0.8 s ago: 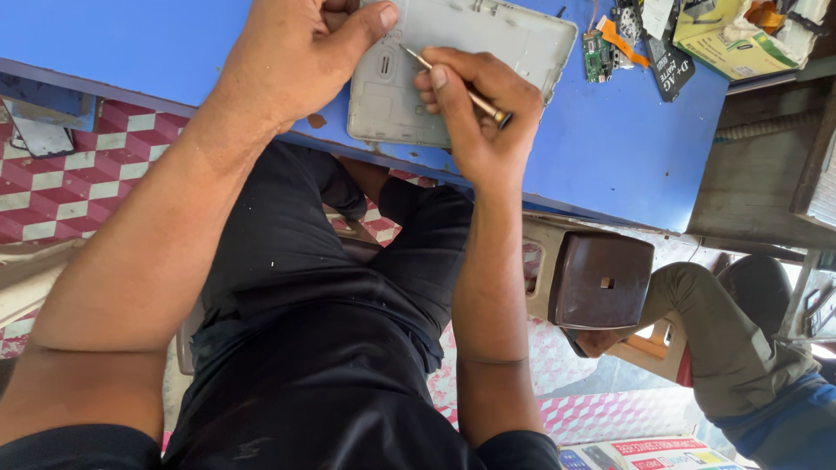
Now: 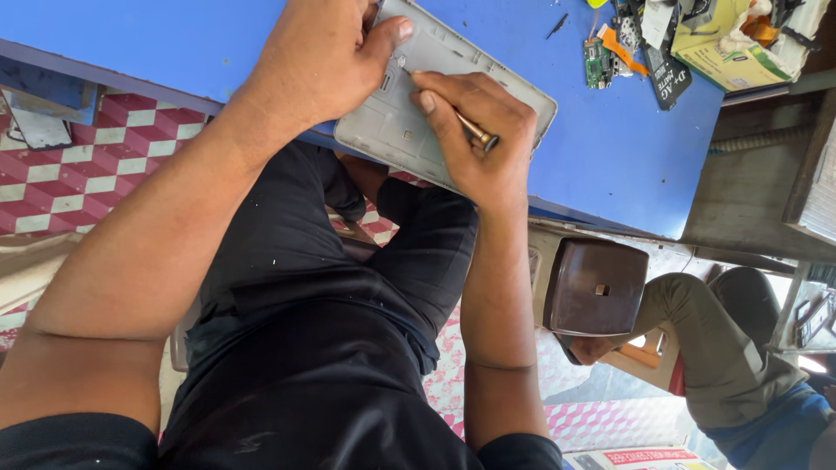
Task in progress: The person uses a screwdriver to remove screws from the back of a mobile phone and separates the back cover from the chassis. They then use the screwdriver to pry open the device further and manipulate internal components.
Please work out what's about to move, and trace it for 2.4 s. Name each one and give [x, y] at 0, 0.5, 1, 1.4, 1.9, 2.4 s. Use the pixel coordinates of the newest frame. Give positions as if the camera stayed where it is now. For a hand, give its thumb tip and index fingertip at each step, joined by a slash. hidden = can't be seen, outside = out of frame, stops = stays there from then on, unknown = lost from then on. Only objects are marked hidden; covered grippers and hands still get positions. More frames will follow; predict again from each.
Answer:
small metal screwdriver: [456, 114] [418, 117] [468, 130] [626, 73] [584, 47] [584, 47]
left hand: [407, 28]/[380, 35] [412, 23]/[397, 9] [416, 24]/[416, 8] [422, 24]/[407, 21] [411, 14]/outside [407, 18]/outside
right hand: [428, 95]/[425, 72] [408, 120]/[399, 85] [441, 107]/[441, 84] [575, 58]/[598, 28] outside/[614, 7] outside

